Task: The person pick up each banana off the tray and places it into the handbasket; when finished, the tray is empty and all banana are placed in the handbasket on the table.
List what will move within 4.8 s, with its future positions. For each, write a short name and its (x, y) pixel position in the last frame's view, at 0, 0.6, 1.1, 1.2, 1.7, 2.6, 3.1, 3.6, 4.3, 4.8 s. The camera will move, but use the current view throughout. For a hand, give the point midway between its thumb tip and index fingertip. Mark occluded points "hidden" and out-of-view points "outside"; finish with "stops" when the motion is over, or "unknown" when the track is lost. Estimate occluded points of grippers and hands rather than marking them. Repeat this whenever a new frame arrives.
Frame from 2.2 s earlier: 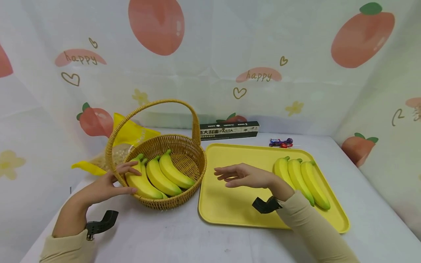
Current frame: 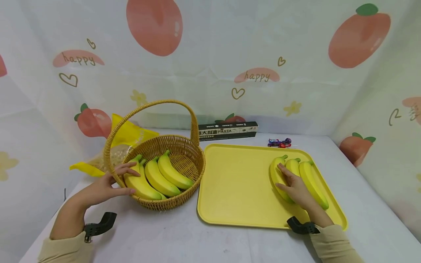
yellow banana with green tips: (278, 180) (273, 179) (268, 176) (266, 173) (248, 166) (208, 162) (205, 166) (178, 168) (153, 171) (153, 177)
right hand: (276, 175) (272, 179) (268, 177) (266, 176) (249, 170) (211, 168) (204, 170) (178, 171) (148, 171) (148, 175)

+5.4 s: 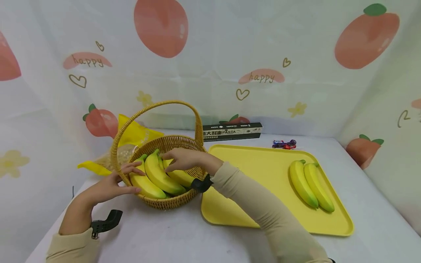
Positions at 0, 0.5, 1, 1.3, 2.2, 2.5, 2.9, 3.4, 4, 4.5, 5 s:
yellow banana with green tips: (301, 184) (301, 184) (301, 184) (301, 184) (301, 184) (301, 184) (293, 182) (290, 180) (286, 177) (270, 168) (250, 163)
right hand: (159, 166) (195, 160) (228, 165) (251, 169) (292, 175) (293, 176) (293, 177) (290, 181) (287, 178) (273, 173) (255, 170)

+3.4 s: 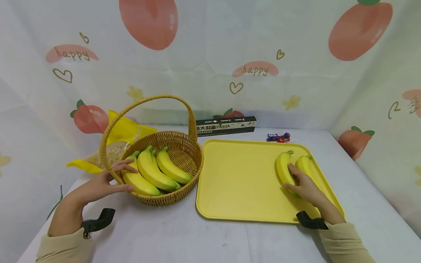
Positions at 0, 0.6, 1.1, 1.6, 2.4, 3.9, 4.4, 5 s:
yellow banana with green tips: (285, 174) (280, 171) (265, 162) (245, 159) (205, 155) (165, 164) stops
right hand: (284, 174) (281, 172) (268, 168) (249, 165) (210, 161) (161, 163) (163, 163) (176, 158)

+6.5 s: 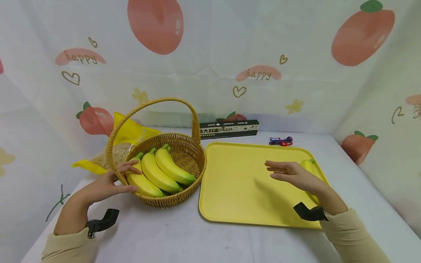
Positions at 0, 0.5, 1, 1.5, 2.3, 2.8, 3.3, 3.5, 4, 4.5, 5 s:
yellow banana with green tips: (309, 169) (309, 169) (309, 169) (312, 182) (312, 181) (305, 176) (289, 167) (284, 165) (268, 162) (252, 159) (235, 158)
right hand: (267, 170) (296, 169) (312, 169) (315, 175) (311, 177) (302, 172) (288, 166) (281, 165) (265, 163) (250, 161) (233, 162)

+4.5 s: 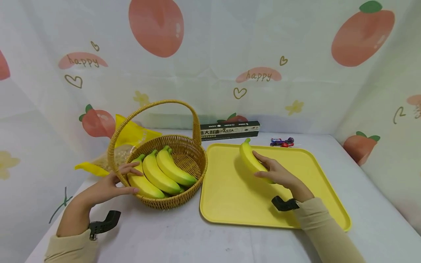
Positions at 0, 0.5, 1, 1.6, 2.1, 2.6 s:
yellow banana with green tips: (251, 160) (234, 159) (218, 162) (197, 161) (185, 156) hidden
right hand: (251, 162) (234, 163) (220, 166) (199, 163) (182, 157) unknown

